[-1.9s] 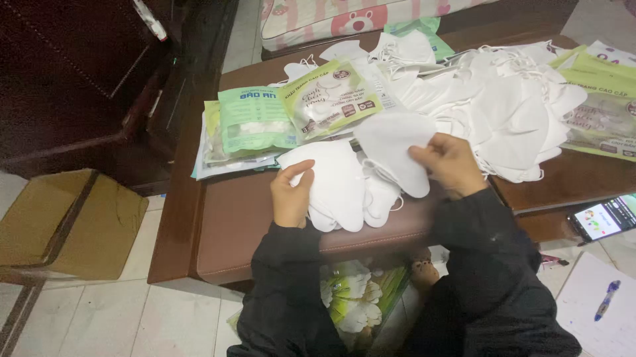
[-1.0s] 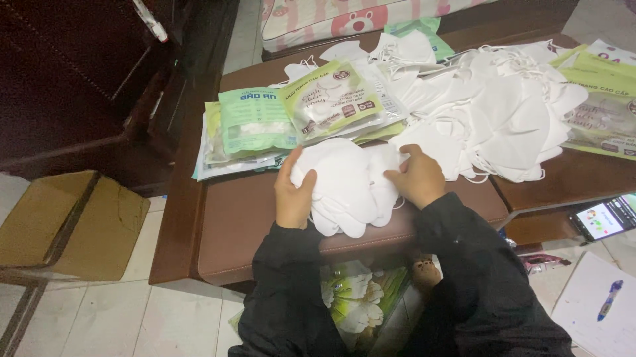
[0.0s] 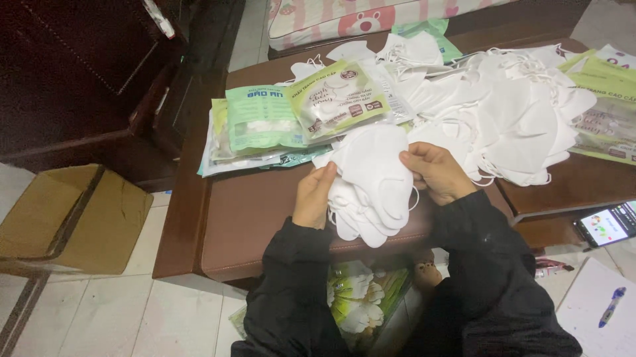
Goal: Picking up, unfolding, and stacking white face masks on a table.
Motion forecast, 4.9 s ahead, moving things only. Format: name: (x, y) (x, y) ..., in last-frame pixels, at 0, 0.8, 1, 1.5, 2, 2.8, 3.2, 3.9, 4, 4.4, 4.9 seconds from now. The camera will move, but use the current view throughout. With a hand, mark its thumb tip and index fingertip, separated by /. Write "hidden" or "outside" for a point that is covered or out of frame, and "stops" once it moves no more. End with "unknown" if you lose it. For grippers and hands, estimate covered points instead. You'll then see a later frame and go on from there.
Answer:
stack of white face masks: (356, 208) (353, 209) (353, 209) (346, 196) (357, 192) (370, 181) (377, 181) (366, 198) (368, 202) (349, 185) (353, 187)
white face mask: (376, 174) (374, 174) (373, 177) (396, 156) (361, 179) hidden hidden hidden hidden hidden hidden
white face mask: hidden hidden hidden hidden (439, 149) (434, 135) (444, 131) (380, 190) (378, 192) (351, 175) hidden
left hand: (334, 169)/(343, 169) (331, 164)/(341, 174) (333, 168)/(338, 176) (318, 170)/(321, 180) (346, 167)/(339, 169) (358, 167)/(351, 164) (356, 169)/(347, 155) (358, 170)/(360, 168) (362, 174)/(364, 170) (338, 174)/(291, 140) (338, 181)/(349, 174)
right hand: (401, 155)/(402, 159) (399, 156)/(400, 161) (396, 160)/(396, 161) (429, 138)/(429, 134) (384, 164)/(383, 162) (448, 138)/(455, 133) (459, 134)/(489, 99) (376, 184)/(372, 170) (366, 181)/(370, 155) (418, 179)/(422, 151) (437, 157)/(431, 153)

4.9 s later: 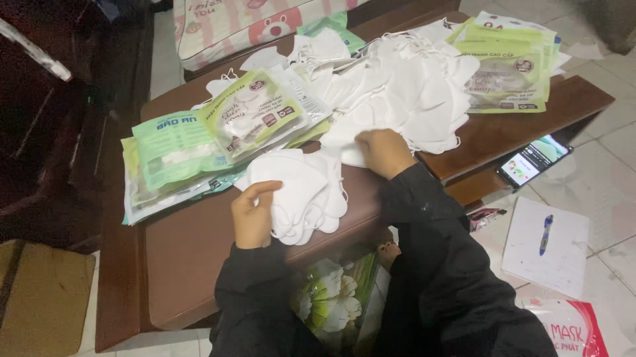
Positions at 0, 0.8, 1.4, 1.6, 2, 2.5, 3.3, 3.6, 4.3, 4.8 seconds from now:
stack of white face masks: (288, 193) (289, 192) (288, 191) (289, 192) (286, 188) (293, 208) (290, 205) (290, 195) (287, 192) (286, 201)
white face mask: (353, 139) (347, 136) (350, 137) (351, 136) (353, 100) (297, 175) (303, 188) (297, 186) (292, 184) hidden
white face mask: hidden hidden hidden hidden hidden hidden hidden hidden (356, 140) (325, 162)
left hand: (271, 192)/(280, 183) (270, 185)/(246, 163) (275, 190)/(278, 180) (274, 189)/(278, 181) (270, 190)/(275, 179) (277, 177)/(276, 174) (241, 178)/(276, 176) (267, 179)/(269, 178) (261, 183)/(240, 167) (262, 175)/(267, 169)
right hand: (362, 144)/(357, 141) (347, 158)/(341, 139) (358, 166)/(354, 150) (362, 160)/(357, 150) (381, 108)/(372, 97) (318, 150)/(309, 148) (317, 151)/(312, 148) (340, 167)/(341, 142) (372, 144)/(366, 134) (352, 133)/(344, 122)

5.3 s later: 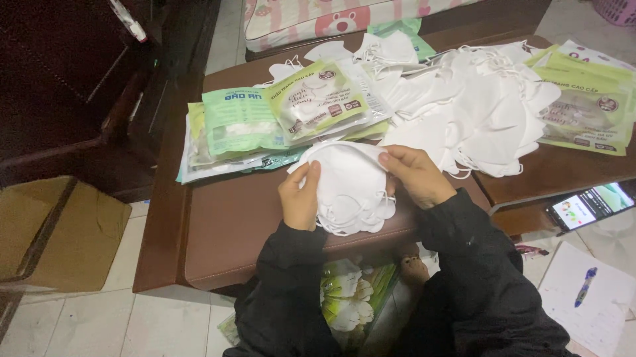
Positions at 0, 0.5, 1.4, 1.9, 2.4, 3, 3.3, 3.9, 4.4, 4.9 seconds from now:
stack of white face masks: (345, 188) (332, 182) (312, 176) (313, 179) (319, 182) (336, 195) (336, 192) (333, 189) (330, 198) (315, 181)
white face mask: (348, 174) (333, 170) hidden hidden hidden hidden hidden hidden hidden hidden
white face mask: (417, 139) (420, 150) (317, 169) (317, 174) (323, 177) hidden hidden hidden hidden hidden
white face mask: hidden hidden (373, 184) (387, 170) (411, 129) (345, 180) (341, 180) (341, 180) hidden hidden
white face mask: hidden hidden hidden hidden hidden hidden (408, 144) (402, 151) (343, 169) (320, 169)
left hand: (320, 163)/(318, 162) (303, 168)/(296, 154) (289, 169)/(287, 158) (289, 169)/(289, 159) (293, 168)/(293, 159) (317, 165)/(316, 164) (315, 166)/(316, 167) (305, 174)/(308, 162) (313, 165)/(308, 162) (291, 165)/(290, 163)
right hand: (380, 157)/(371, 155) (437, 127)/(430, 125) (367, 182)/(378, 159) (399, 156)/(401, 148) (449, 118)/(445, 118) (362, 157)/(365, 138) (364, 158)/(367, 149) (419, 148)/(428, 141) (358, 165)/(360, 161) (375, 172)/(380, 163)

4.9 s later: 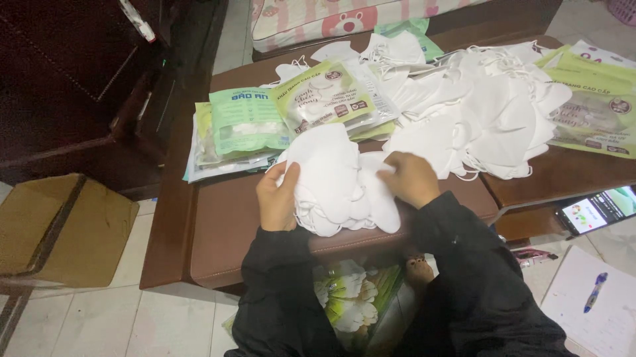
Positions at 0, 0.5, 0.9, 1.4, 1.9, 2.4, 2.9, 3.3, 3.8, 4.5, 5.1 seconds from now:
stack of white face masks: (320, 180) (325, 191) (321, 180) (316, 177) (330, 190) (318, 182) (319, 189) (322, 183) (316, 183) (362, 173) (442, 142)
white face mask: (380, 188) (357, 172) (327, 171) hidden hidden hidden hidden hidden hidden hidden hidden
white face mask: hidden hidden (370, 183) (379, 154) (338, 185) (324, 177) hidden hidden hidden hidden hidden
white face mask: hidden hidden hidden hidden hidden (372, 178) (361, 151) (327, 169) hidden hidden hidden
white face mask: hidden hidden hidden hidden hidden hidden hidden (372, 181) (374, 174) (363, 158) hidden
left hand: (296, 164)/(295, 162) (304, 171)/(306, 159) (296, 162)/(295, 160) (289, 162)/(288, 160) (318, 166)/(314, 167) (299, 162)/(294, 162) (302, 160)/(300, 163) (302, 164)/(297, 162) (298, 163)/(291, 163) (323, 153)/(325, 158) (403, 129)/(394, 127)
right hand: (381, 172)/(386, 162) (384, 150)/(386, 149) (368, 162)/(377, 152) (393, 143)/(398, 137) (350, 166)/(356, 154) (379, 169)/(385, 160) (387, 138)/(393, 128) (373, 155)/(384, 139) (385, 158)/(389, 154) (402, 139)/(401, 133) (451, 124)/(463, 110)

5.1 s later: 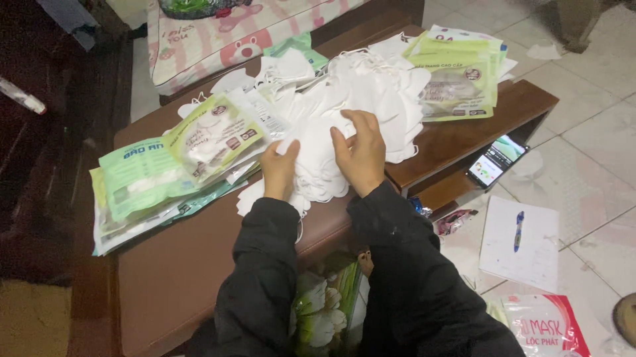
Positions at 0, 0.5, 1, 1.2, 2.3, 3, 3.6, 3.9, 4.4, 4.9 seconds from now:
stack of white face masks: (320, 154) (311, 161) (302, 169) stops
stack of white face masks: hidden (290, 175) (221, 207) (221, 211) (233, 217) (214, 224) (224, 232) (226, 229) (215, 229) (247, 234)
white face mask: hidden hidden (264, 183) (271, 189) (256, 194) (218, 216) hidden hidden hidden hidden
white face mask: hidden hidden hidden hidden hidden (273, 199) (230, 220) (232, 221) hidden hidden
white face mask: hidden hidden hidden hidden hidden hidden hidden (275, 202) (267, 196) (245, 224)
left hand: (305, 141)/(297, 141) (271, 178)/(265, 174) (199, 221)/(194, 207) (202, 225)/(204, 214) (209, 212)/(209, 204) (199, 223)/(194, 212) (206, 215)/(207, 213) (199, 226)/(199, 216) (186, 237)/(188, 225) (234, 223)/(217, 211)
right hand: (336, 130)/(343, 114) (322, 138)/(324, 128) (267, 199)/(267, 170) (285, 187)/(283, 178) (259, 187)/(260, 176) (283, 203)/(279, 190) (245, 215)/(237, 206) (269, 193)/(263, 179) (267, 191)/(269, 180) (242, 212)/(242, 197)

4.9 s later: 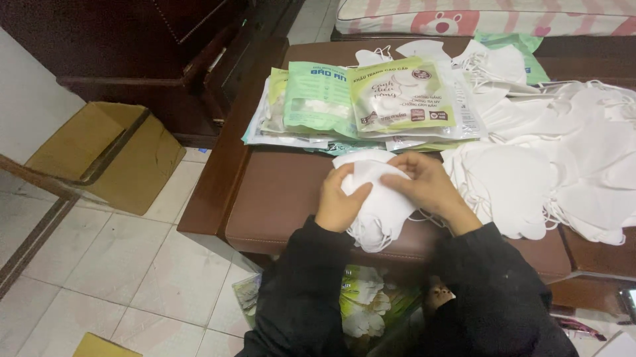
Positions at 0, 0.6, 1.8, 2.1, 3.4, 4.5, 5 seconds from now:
stack of white face masks: (373, 203) (352, 185) (367, 191) (365, 190) (398, 200) stops
white face mask: (380, 193) (360, 184) hidden hidden hidden hidden hidden
white face mask: hidden (406, 185) (375, 183) (372, 182) hidden hidden hidden
white face mask: hidden hidden (420, 183) (411, 178) (406, 189) hidden hidden
white face mask: hidden hidden hidden hidden (509, 184) (405, 187) hidden
white face mask: hidden hidden hidden hidden hidden (494, 168) (410, 189)
left hand: (369, 186)/(359, 166) (338, 175)/(340, 162) (352, 176)/(349, 177) (350, 175)/(347, 177) (375, 175)/(381, 178) (375, 171)/(376, 172) (388, 177)/(383, 174)
right hand: (382, 182)/(388, 167) (403, 173)/(403, 167) (406, 181)/(420, 163) (411, 188)/(415, 179) (522, 168)/(566, 149) (528, 149)/(524, 149) (453, 159)/(458, 155)

